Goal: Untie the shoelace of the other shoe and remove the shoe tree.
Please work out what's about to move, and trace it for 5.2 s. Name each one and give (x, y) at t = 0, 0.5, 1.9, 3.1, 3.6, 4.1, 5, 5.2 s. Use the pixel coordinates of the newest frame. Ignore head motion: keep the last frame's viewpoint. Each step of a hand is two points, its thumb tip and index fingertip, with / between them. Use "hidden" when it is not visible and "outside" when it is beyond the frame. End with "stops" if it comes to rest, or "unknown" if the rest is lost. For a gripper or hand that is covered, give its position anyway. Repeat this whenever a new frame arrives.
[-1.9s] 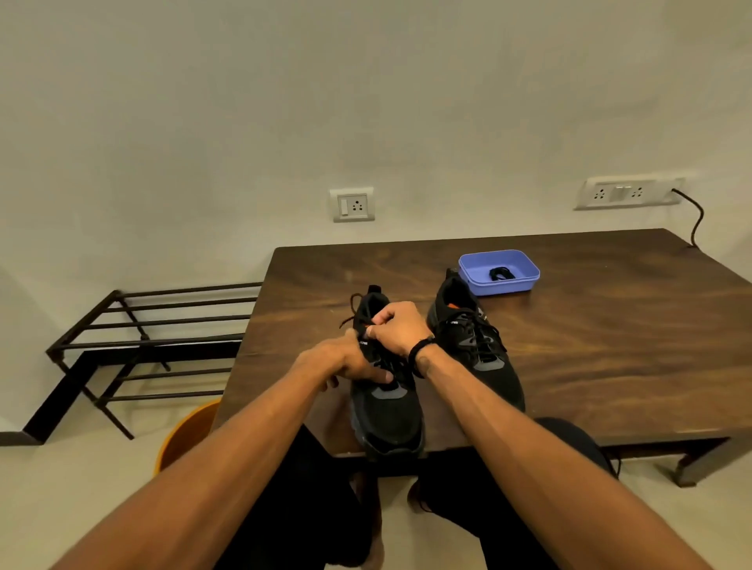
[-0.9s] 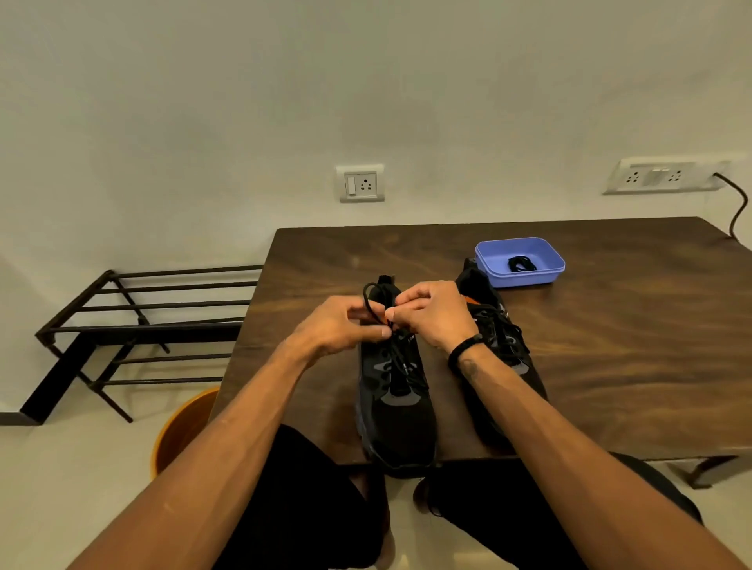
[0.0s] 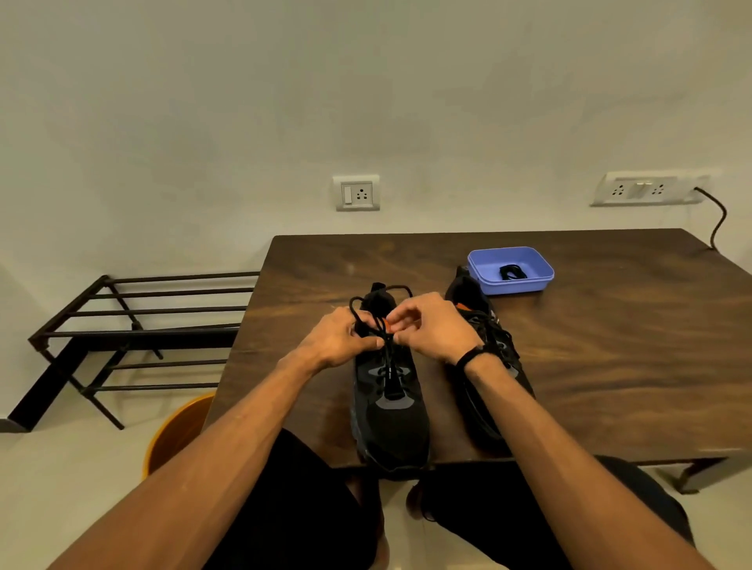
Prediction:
black sneaker with orange insert: (390, 385) (392, 388) (396, 387) (396, 387) (393, 387) (393, 387) (389, 409) (389, 409)
black shoelace: (385, 335) (388, 333) (388, 347) (388, 347) (381, 349) (381, 343) (381, 382) (376, 376)
left hand: (382, 343)/(385, 335) (380, 344)/(382, 336) (378, 336)/(381, 337) (377, 333)/(385, 330) (353, 305)/(360, 306) (365, 310)/(364, 281) (344, 301)/(334, 300) (326, 319)/(315, 316)
right hand: (396, 338)/(388, 323) (391, 304)/(395, 321) (391, 333)/(392, 337) (395, 342)/(392, 330) (398, 344)/(389, 332) (401, 347)/(392, 333) (372, 369)/(366, 334) (372, 361)/(371, 357)

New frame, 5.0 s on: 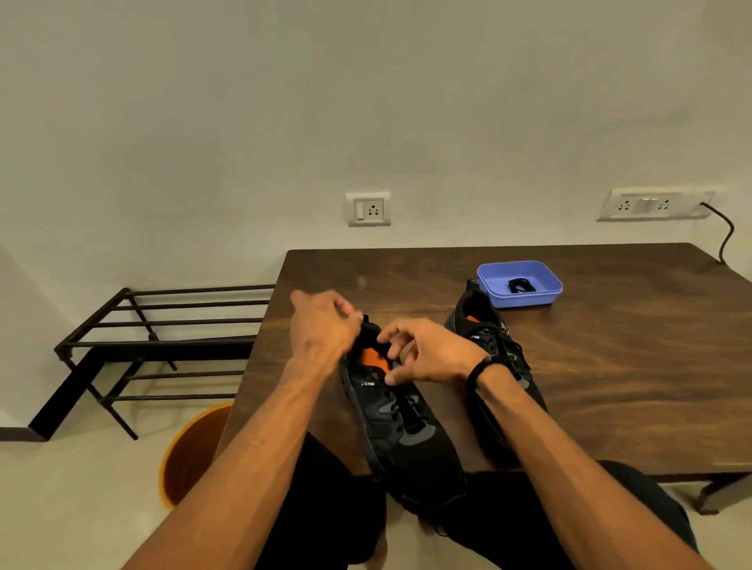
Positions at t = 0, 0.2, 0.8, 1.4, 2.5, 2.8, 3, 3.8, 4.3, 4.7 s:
black sneaker with orange insert: (403, 417) (403, 418) (405, 415) (405, 415) (382, 407) (382, 401) stops
black shoelace: (396, 390) (390, 384) (407, 359) (402, 374) (392, 367) (386, 360) (379, 360) (380, 353) (375, 345) (348, 346)
left hand: (360, 313)/(350, 311) (342, 329)/(331, 327) (379, 361)/(357, 362) (378, 343)/(379, 346) (395, 346)/(385, 356) (374, 327)/(373, 347) (387, 336)/(364, 346) (365, 327)/(361, 312) (336, 299)/(339, 305) (272, 289)/(257, 287)
right hand: (386, 378)/(380, 344) (386, 370)/(385, 366) (446, 275)/(452, 284) (434, 340)/(426, 316) (375, 388)/(403, 356) (374, 384)/(399, 347) (372, 385)/(396, 347) (371, 387)/(395, 352) (374, 386)/(399, 355) (374, 384)/(401, 351)

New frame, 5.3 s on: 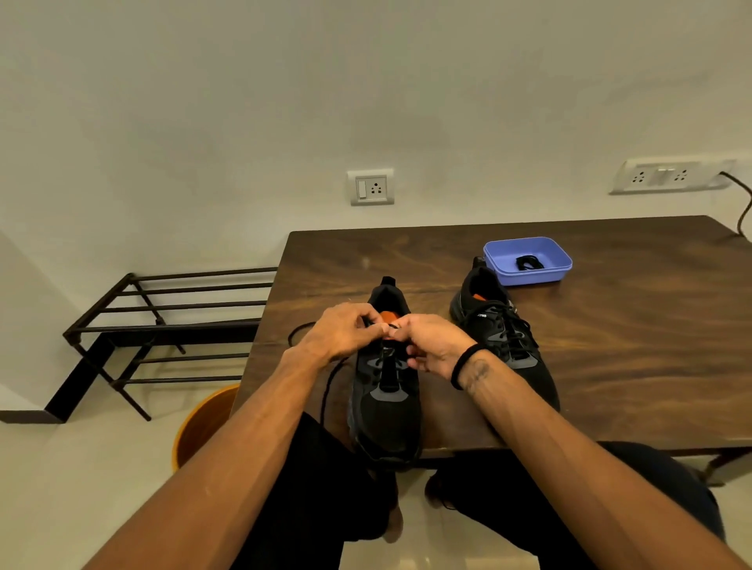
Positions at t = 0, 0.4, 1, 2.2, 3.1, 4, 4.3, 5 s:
black sneaker with orange insert: (387, 376) (394, 378) (395, 376) (397, 376) (396, 379) (402, 381) (398, 379) (391, 372)
black shoelace: (388, 342) (393, 340) (403, 337) (410, 336) (424, 344) (400, 355) (397, 358) (392, 352)
left hand: (386, 325)/(383, 329) (390, 335)/(383, 331) (387, 337)/(382, 332) (387, 337)/(383, 332) (393, 338)/(385, 335) (391, 346)/(386, 355) (406, 346)/(394, 345) (392, 334)/(394, 339)
right hand: (391, 335)/(389, 331) (390, 330)/(409, 332) (436, 306)/(429, 304) (437, 268)/(430, 271) (446, 283)/(430, 281) (402, 362)/(402, 333) (395, 360)/(399, 328) (393, 350)/(400, 325)

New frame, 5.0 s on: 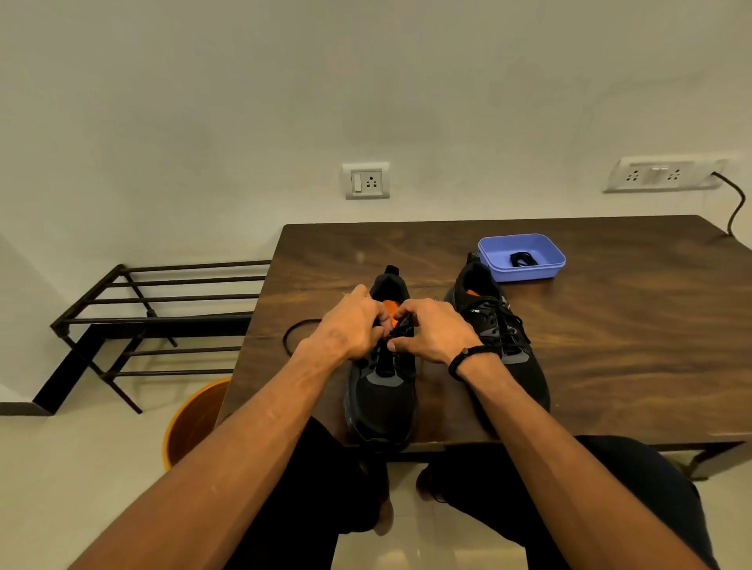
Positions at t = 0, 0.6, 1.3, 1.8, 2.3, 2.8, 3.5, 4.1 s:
black shoelace: (384, 347) (384, 347) (378, 314) (402, 330) (385, 326) (381, 348) (380, 340) (382, 339)
left hand: (385, 329)/(387, 333) (389, 327)/(395, 319) (338, 264)/(330, 245) (400, 327)/(390, 312) (371, 308)/(376, 314) (379, 336)/(397, 319) (375, 324)/(368, 325) (381, 327)/(378, 325)
right hand: (385, 344)/(393, 319) (386, 345)/(397, 322) (389, 346)/(399, 321) (391, 349)/(401, 325) (397, 348)/(408, 325) (392, 329)/(397, 324) (376, 311)/(381, 300) (396, 321)/(382, 318)

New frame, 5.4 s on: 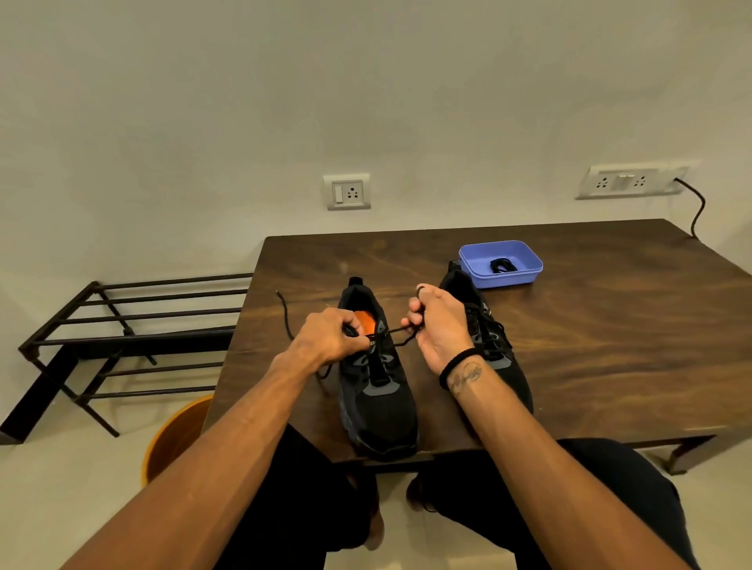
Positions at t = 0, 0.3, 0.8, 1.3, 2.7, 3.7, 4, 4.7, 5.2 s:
black sneaker with orange insert: (375, 371) (373, 370) (372, 374) (372, 373) (358, 369) (361, 375) stops
black shoelace: (391, 337) (377, 347) (375, 342) (379, 349) (366, 356) (366, 359) (366, 341) (358, 348) (367, 363)
left hand: (367, 342)/(364, 339) (363, 341)/(360, 339) (364, 344)/(362, 339) (362, 341)/(363, 341) (368, 338)/(377, 337) (372, 343)/(378, 331) (350, 305)/(351, 308) (341, 299)/(343, 305) (378, 348)/(377, 342)
right hand: (422, 294)/(415, 291) (398, 301)/(396, 305) (400, 300)/(404, 310) (430, 280)/(431, 290) (374, 335)/(388, 335) (375, 342)/(387, 338) stops

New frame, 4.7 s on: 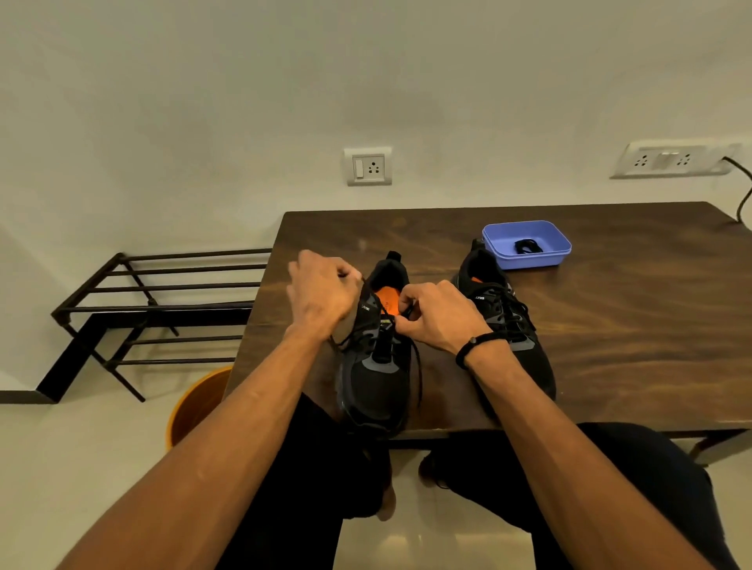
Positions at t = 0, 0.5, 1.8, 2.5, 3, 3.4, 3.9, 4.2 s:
black shoelace: (377, 323) (386, 339) (394, 332) (389, 332) (388, 334) (383, 335) (418, 312) (392, 328)
left hand: (361, 274)/(363, 279) (397, 324)/(396, 318) (389, 313)/(392, 315) (368, 306)/(385, 311) stops
right hand: (395, 318)/(404, 314) (396, 320)/(406, 314) (400, 314)/(414, 327) (404, 309)/(402, 313) (391, 317)/(394, 288) (387, 320)/(395, 315) (469, 275)/(460, 270) (394, 317)/(395, 316)

